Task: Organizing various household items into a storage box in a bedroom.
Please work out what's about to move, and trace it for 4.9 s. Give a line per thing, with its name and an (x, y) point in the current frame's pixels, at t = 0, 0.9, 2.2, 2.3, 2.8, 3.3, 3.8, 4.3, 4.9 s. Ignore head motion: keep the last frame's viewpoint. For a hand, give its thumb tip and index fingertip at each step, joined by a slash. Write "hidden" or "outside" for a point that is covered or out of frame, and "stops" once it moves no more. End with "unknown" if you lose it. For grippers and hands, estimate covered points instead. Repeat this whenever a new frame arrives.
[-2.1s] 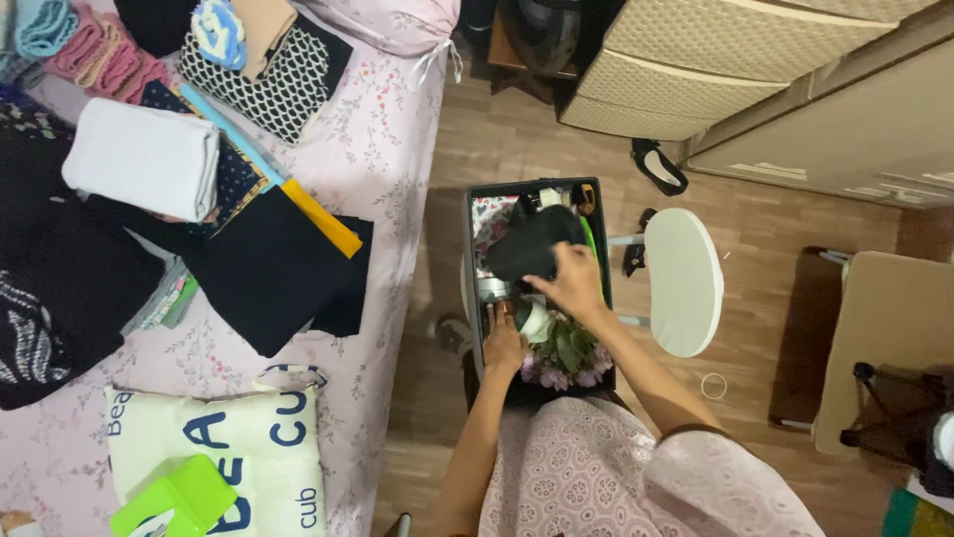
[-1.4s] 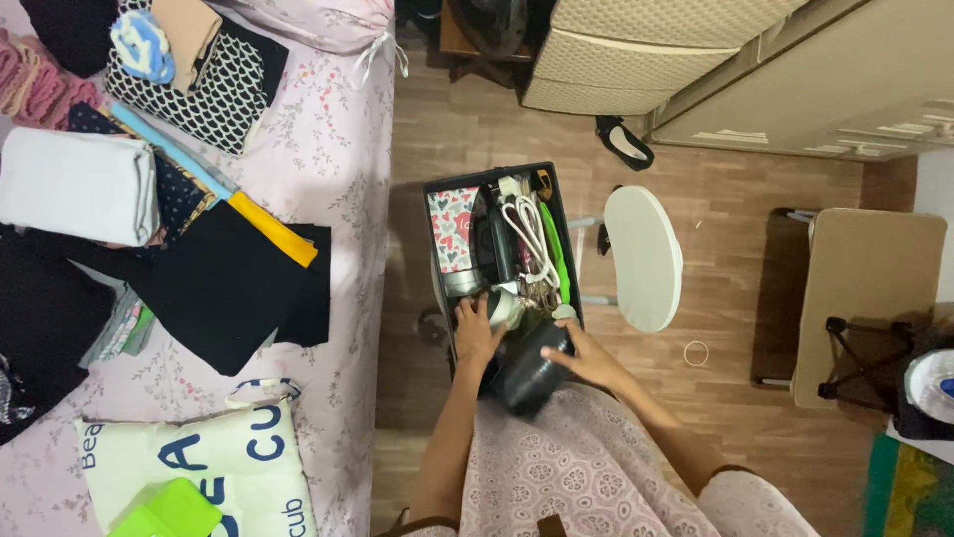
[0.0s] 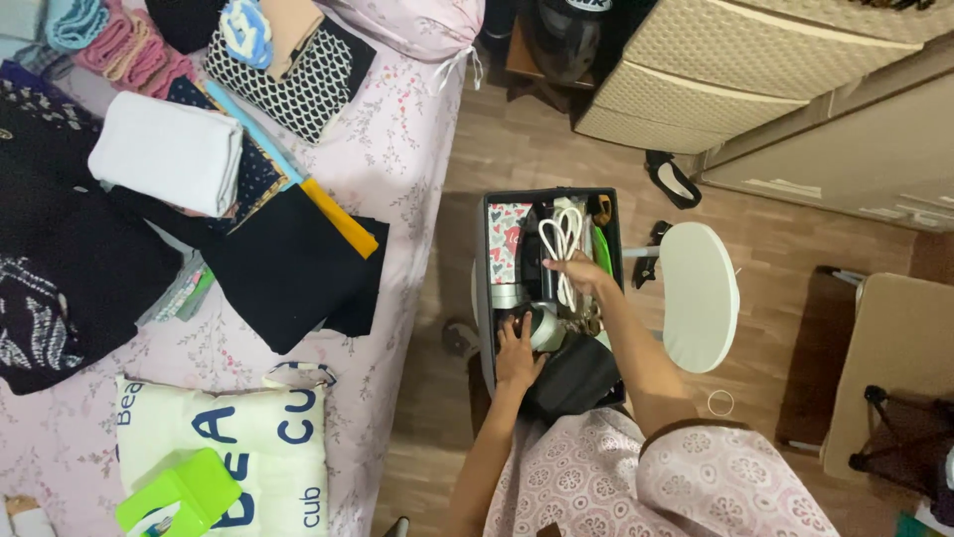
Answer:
stack of black plastic pots: (574, 377) (574, 377) (574, 377) (574, 377) (574, 377) (574, 377) (574, 377) (574, 377) (561, 358)
black iron with white cord: (547, 254) (518, 253) (506, 257) (509, 256) (509, 248) (508, 245) (505, 234) (506, 235) (502, 225)
left hand: (544, 355)/(527, 310) (545, 353)/(536, 317) (537, 337)/(521, 315) (536, 337)/(520, 314) (540, 333)/(522, 309) (541, 333)/(528, 313) (536, 327)/(525, 307) (535, 319)/(525, 298) (527, 309)/(516, 297)
right hand: (544, 260)/(564, 259) (509, 257)/(510, 254) (499, 278)/(499, 250) (501, 274)/(502, 250) (507, 268)/(529, 241) (509, 274)/(496, 232) (491, 259)/(495, 249) (502, 293)/(492, 272) (541, 368)/(568, 330)

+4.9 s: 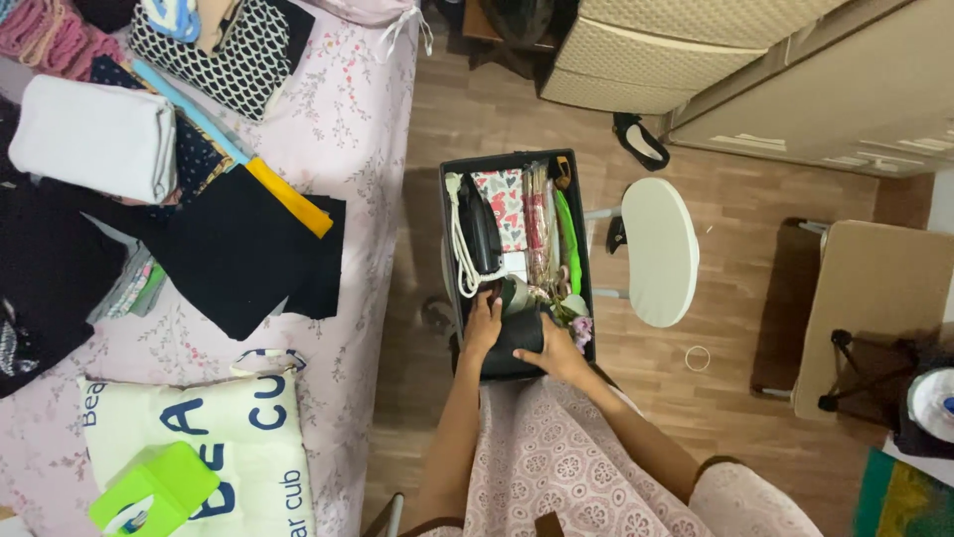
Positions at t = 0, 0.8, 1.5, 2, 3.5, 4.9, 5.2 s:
stack of black plastic pots: (516, 340) (497, 192) (489, 179) (482, 157) (470, 154) stops
stack of tape rolls: (510, 294) (510, 294) (501, 284) (496, 278) (475, 289) (433, 332) (426, 296)
purple artificial flowers: (568, 319) (568, 319) (568, 319) (568, 319) (568, 319) (508, 287) (505, 272)
left hand: (498, 297)/(487, 287) (500, 285)/(475, 267) (510, 262)/(508, 257) (500, 259)/(495, 253) (482, 311)/(465, 282) (464, 335)/(436, 325) (462, 309)/(430, 301)
right hand: (516, 354)/(540, 313) (504, 207)/(490, 160) (487, 183)/(495, 177) (499, 239)/(487, 165) (483, 310)/(493, 263) (486, 307)/(477, 280) (468, 292)/(461, 269)

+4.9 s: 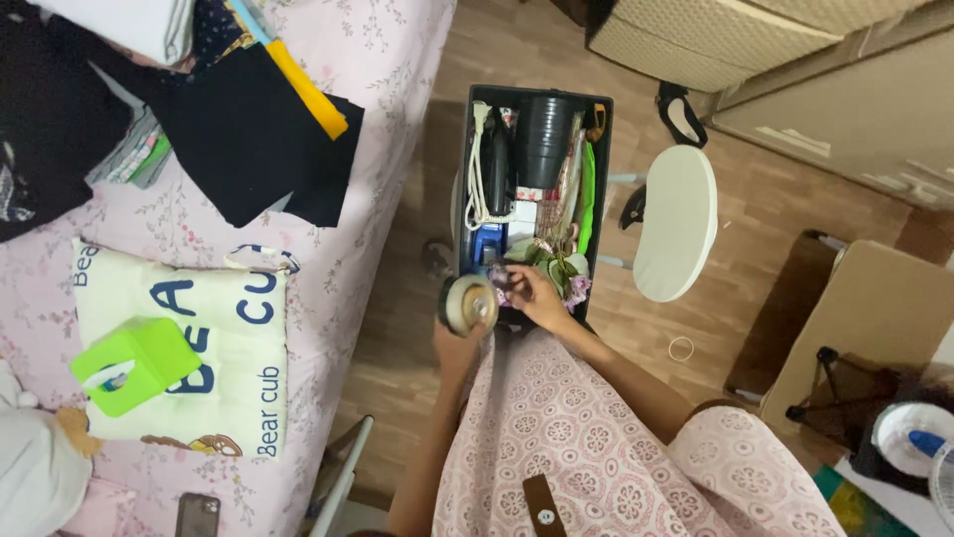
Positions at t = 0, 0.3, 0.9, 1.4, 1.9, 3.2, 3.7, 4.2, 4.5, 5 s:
stack of tape rolls: (468, 304) (471, 265) (509, 227) (515, 224) (527, 242) (529, 238) (528, 230) (520, 211) (517, 201) (511, 204)
purple artificial flowers: (556, 277) (555, 265) (561, 265) (562, 258) (568, 252) stops
left hand: (484, 318)/(457, 302) (488, 292)/(458, 276) (494, 244)/(498, 230) (490, 256)/(501, 227) (512, 265)/(496, 258) (512, 244)/(521, 251) (518, 239)/(525, 248) (508, 255)/(514, 250) (513, 262)/(500, 255) (518, 260)/(510, 251)
right hand: (510, 296)/(507, 267) (495, 277)/(492, 253) (523, 302)/(507, 277) (518, 300)/(517, 270) (529, 254)/(538, 240) (522, 269)/(527, 234) (526, 262)/(531, 221) (522, 255)/(532, 218) (531, 242)/(526, 209) (534, 241)/(523, 203)

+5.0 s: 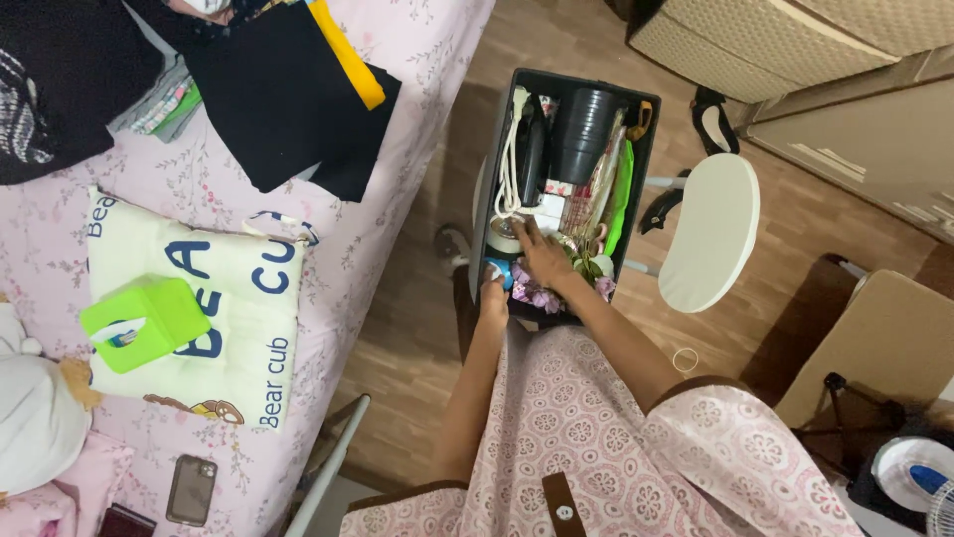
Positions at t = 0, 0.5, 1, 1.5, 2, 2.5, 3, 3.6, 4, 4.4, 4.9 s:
stack of tape rolls: (507, 234) (575, 214) stops
small jar with blue lid: (499, 273) (488, 263) (552, 258) stops
left hand: (502, 273)/(495, 262) (487, 270)/(481, 256) (494, 287)/(477, 264) (502, 274)/(494, 251) (517, 271)/(501, 230) (525, 260)/(517, 233) (682, 237)/(681, 204) (695, 246)/(690, 207) (692, 241)/(689, 209) (686, 240)/(685, 213) (618, 262)/(619, 232)
right hand: (522, 259)/(516, 218) (554, 227)/(533, 196) (601, 284)/(607, 273) (606, 297)/(606, 285) (578, 318)/(575, 307) (643, 187)/(642, 164) (700, 140)/(697, 123) (725, 149)/(718, 123) (732, 116)/(730, 89) (721, 149)/(727, 123) (663, 235)/(660, 201)

